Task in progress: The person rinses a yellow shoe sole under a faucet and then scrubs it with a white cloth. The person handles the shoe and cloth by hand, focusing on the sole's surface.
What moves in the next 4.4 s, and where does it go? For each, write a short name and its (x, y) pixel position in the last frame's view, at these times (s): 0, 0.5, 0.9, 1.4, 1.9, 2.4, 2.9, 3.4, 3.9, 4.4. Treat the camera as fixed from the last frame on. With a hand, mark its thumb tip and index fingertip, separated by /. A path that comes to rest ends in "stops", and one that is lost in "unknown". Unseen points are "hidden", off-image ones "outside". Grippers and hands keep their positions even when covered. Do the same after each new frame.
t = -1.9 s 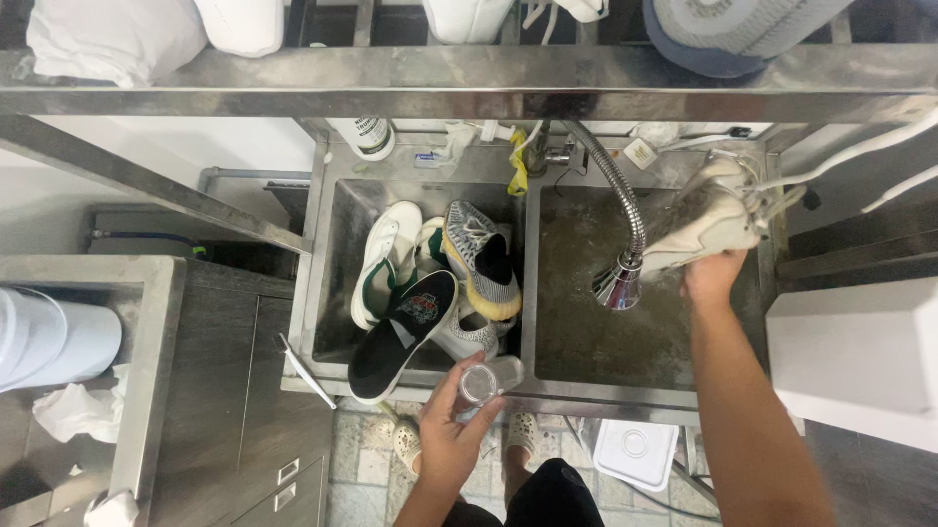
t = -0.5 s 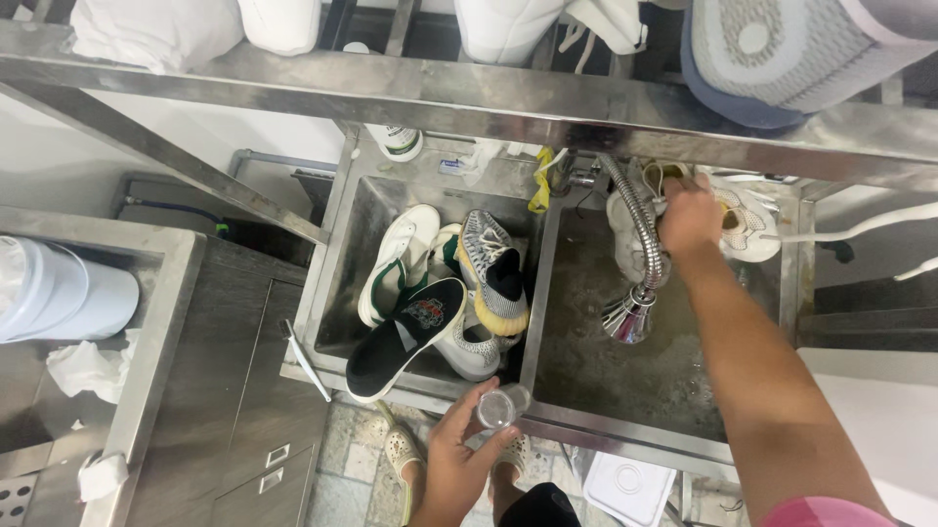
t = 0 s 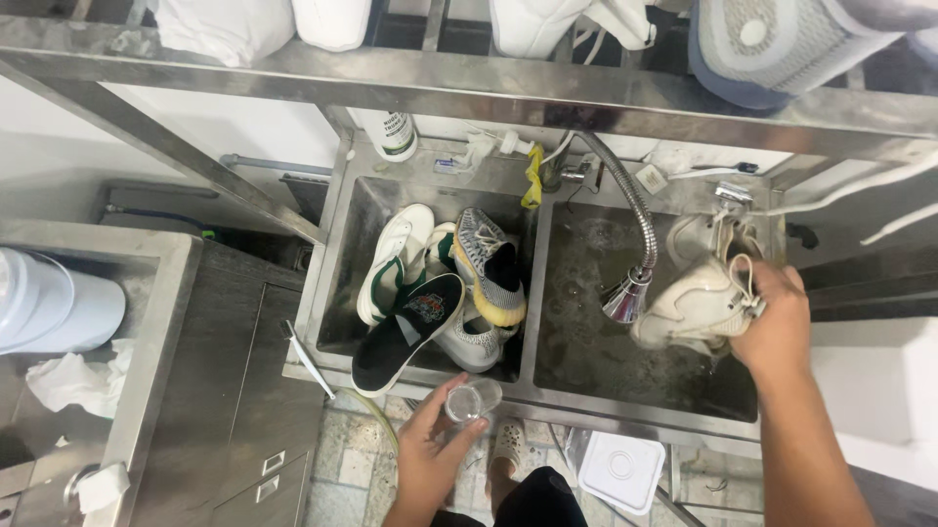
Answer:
clear plastic cup: (472, 400) (453, 417) (434, 429) (437, 437) (436, 448) (345, 498) outside outside outside outside
pair of beige strap shoes: (706, 290) (642, 342) (586, 323) (586, 328) (571, 329) (516, 312) (292, 290) (261, 303) (245, 314) (242, 300)
left hand: (483, 424)/(463, 376) (465, 440)/(444, 393) (450, 453)/(425, 406) (453, 458)/(427, 413) (450, 471)/(426, 425) (363, 516)/(330, 476) outside outside outside outside
right hand: (715, 290)/(734, 268) (615, 347)/(592, 328) (557, 343)/(545, 318) (584, 334)/(576, 314) (592, 345)/(581, 320) (512, 327)/(507, 302) (262, 290)/(256, 279) (194, 315)/(198, 300) (161, 347)/(148, 304) (194, 337)/(187, 315)

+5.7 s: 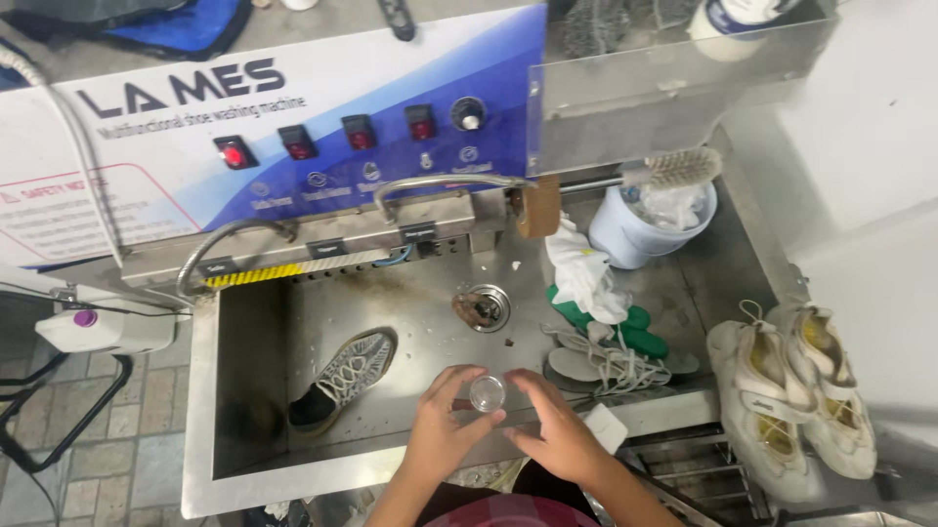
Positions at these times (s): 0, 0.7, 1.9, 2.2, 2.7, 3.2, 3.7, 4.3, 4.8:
clear plastic cup: (487, 392) (499, 343) (487, 345) stops
grey knit sneaker with yellow sole: (343, 381) (350, 380) (367, 381) (331, 399) (318, 374) (327, 365) (332, 370) (313, 326) (335, 362)
left hand: (499, 414)/(486, 370) (360, 435)/(359, 424) (320, 383)/(352, 385) (304, 360)/(347, 359) (286, 345)/(330, 341) (283, 334)/(331, 330) (290, 334)/(337, 329) (266, 277)/(301, 266) (282, 303)/(318, 292)
right hand: (509, 432)/(510, 374) (495, 353)/(484, 334) (370, 363)/(358, 371) (330, 388)/(340, 367) (346, 137)/(364, 143) (355, 158)/(372, 164) (339, 403)/(366, 373) (289, 324)/(300, 312) (332, 381)/(352, 347)

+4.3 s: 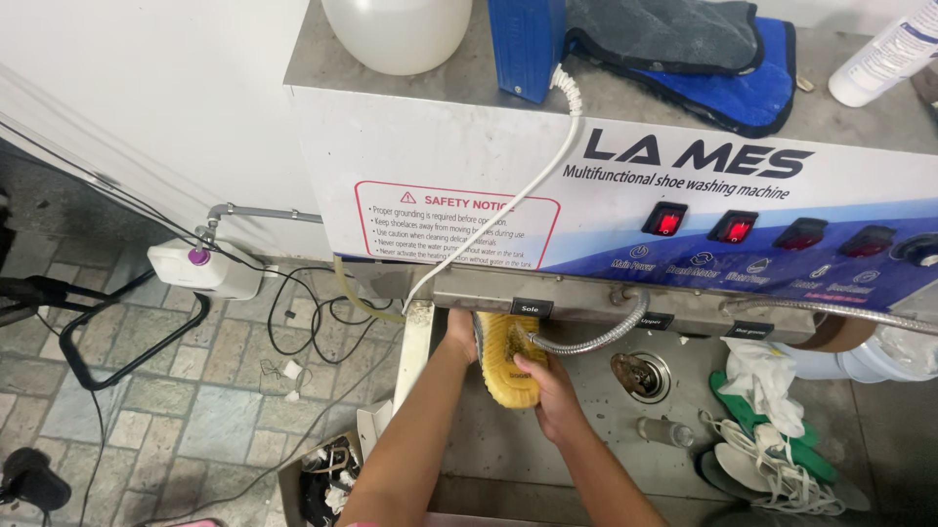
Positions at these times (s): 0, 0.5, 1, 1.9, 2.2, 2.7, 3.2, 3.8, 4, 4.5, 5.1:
grey knit sneaker with yellow sole: (510, 356) (517, 399) (519, 393) (533, 414) (532, 423) (540, 376) (544, 385) (529, 385) stops
left hand: (467, 284)/(502, 284) (475, 317)/(512, 317) (478, 305)/(513, 308) (464, 357)/(502, 346) (504, 395)/(503, 366) (498, 333)/(489, 314) (511, 369)/(505, 345) (503, 355)/(496, 332) (502, 364)/(494, 338) (502, 346)/(496, 330) (507, 368)/(500, 335)
right hand: (521, 358)/(515, 341) (524, 424)/(535, 388) (517, 436)/(534, 389) (578, 481)/(567, 416) (569, 461)/(570, 429) (580, 391)/(585, 376) (594, 411)/(605, 384) (561, 394)/(573, 368) (538, 363)/(543, 354) (535, 352)/(534, 345) (540, 366)/(539, 357)

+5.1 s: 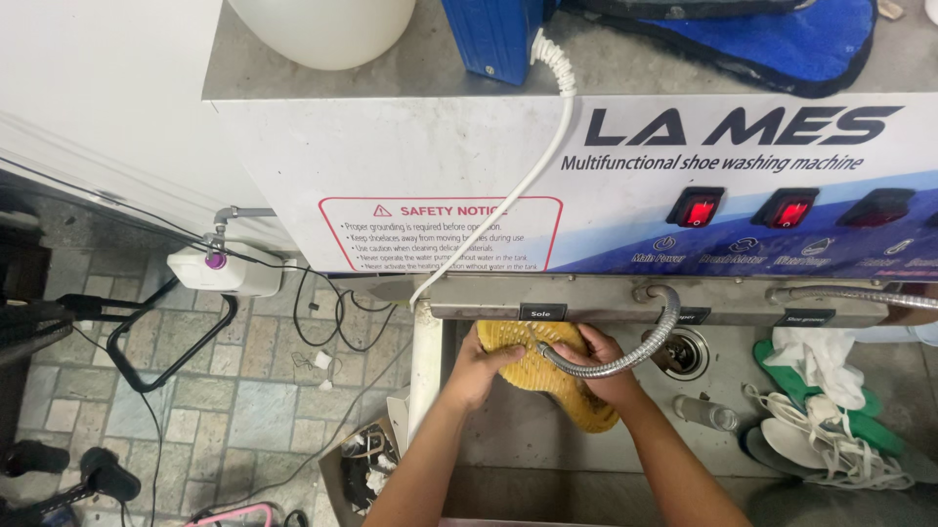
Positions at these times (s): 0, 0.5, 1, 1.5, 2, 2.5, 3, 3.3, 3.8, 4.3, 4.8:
grey knit sneaker with yellow sole: (548, 370) (549, 374) (551, 383) (534, 388) (558, 355) (558, 357) (561, 353) (557, 337) (554, 348) (553, 354) (543, 371)
left hand: (520, 349)/(510, 315) (520, 335)/(520, 318) (523, 334)/(522, 315) (496, 363)/(498, 342) (506, 353)/(505, 328) (505, 355)/(501, 328) (500, 359)/(500, 326) (506, 346)/(506, 322) (511, 327)/(506, 314) (498, 347)/(496, 330) (518, 381)/(516, 359)
right hand: (556, 344)/(554, 334) (557, 339)/(555, 327) (553, 341)/(559, 332) (594, 403)/(593, 369) (569, 360)/(547, 349) (559, 352)/(551, 338) (548, 355)/(545, 336) (559, 353)/(544, 338) (572, 345)/(561, 336) (564, 354)/(555, 341) (576, 364)/(559, 348)

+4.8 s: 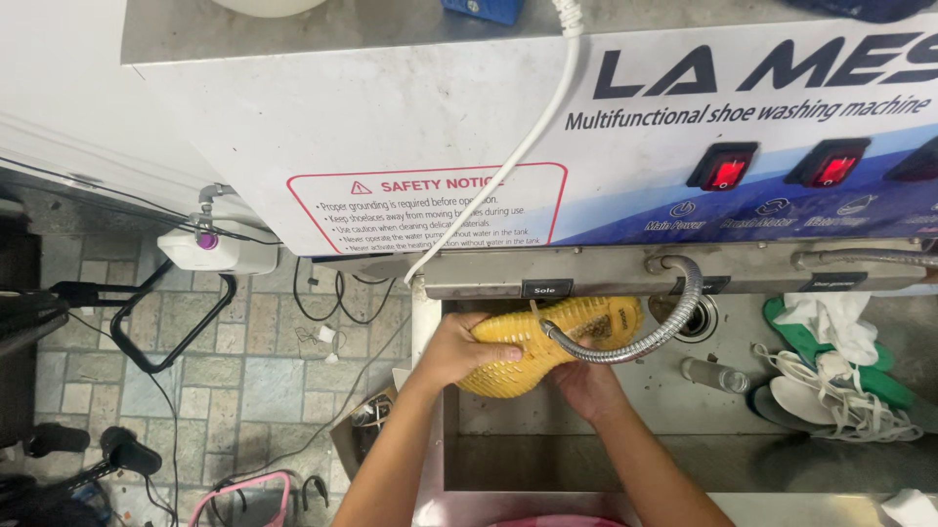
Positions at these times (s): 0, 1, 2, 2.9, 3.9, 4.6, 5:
grey knit sneaker with yellow sole: (545, 343) (491, 335) (482, 328) (493, 337) (522, 379) (530, 369) (533, 374)
left hand: (520, 354)/(517, 332) (461, 331)/(457, 312) (457, 304)/(453, 289) (455, 334)/(457, 312) (550, 407)/(484, 339) (529, 320)/(523, 297) (534, 354)/(527, 312)
right hand: (579, 333)/(561, 318) (560, 323)/(546, 307) (559, 299)/(542, 282) (559, 325)/(550, 296) (544, 359)/(545, 319) (543, 296)/(535, 276) (547, 331)/(547, 293)

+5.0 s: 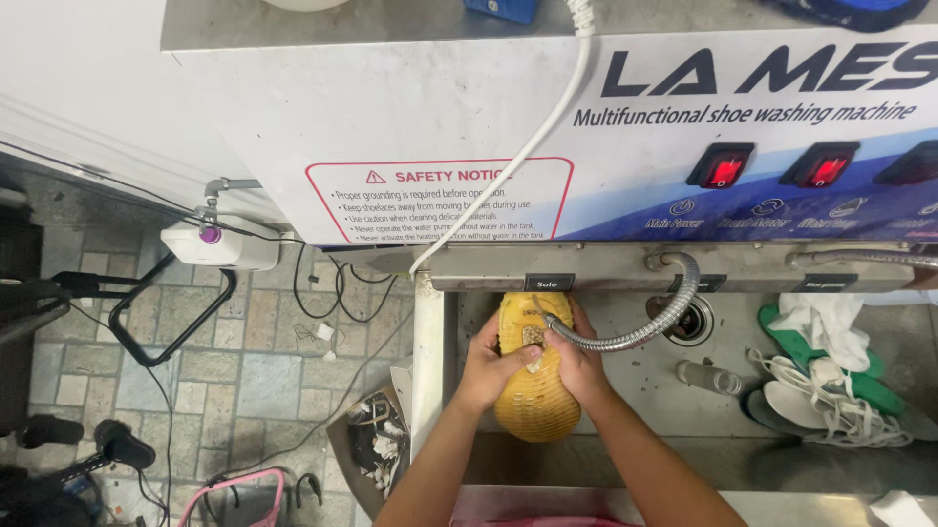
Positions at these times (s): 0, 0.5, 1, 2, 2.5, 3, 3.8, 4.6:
grey knit sneaker with yellow sole: (535, 366) (487, 390) (473, 390) (589, 434) (815, 524) outside outside outside
small white sponge: (897, 509) (897, 509) (898, 514) (901, 521) outside hidden hidden outside
left hand: (537, 346)/(531, 305) (480, 378)/(447, 333) (433, 379)/(406, 351) (528, 404)/(538, 375) (797, 480)/(769, 427) outside outside outside/(656, 508)
right hand: (550, 325)/(550, 287) (610, 380)/(603, 362) (744, 121)/(766, 136) outside/(867, 491) outside outside outside outside

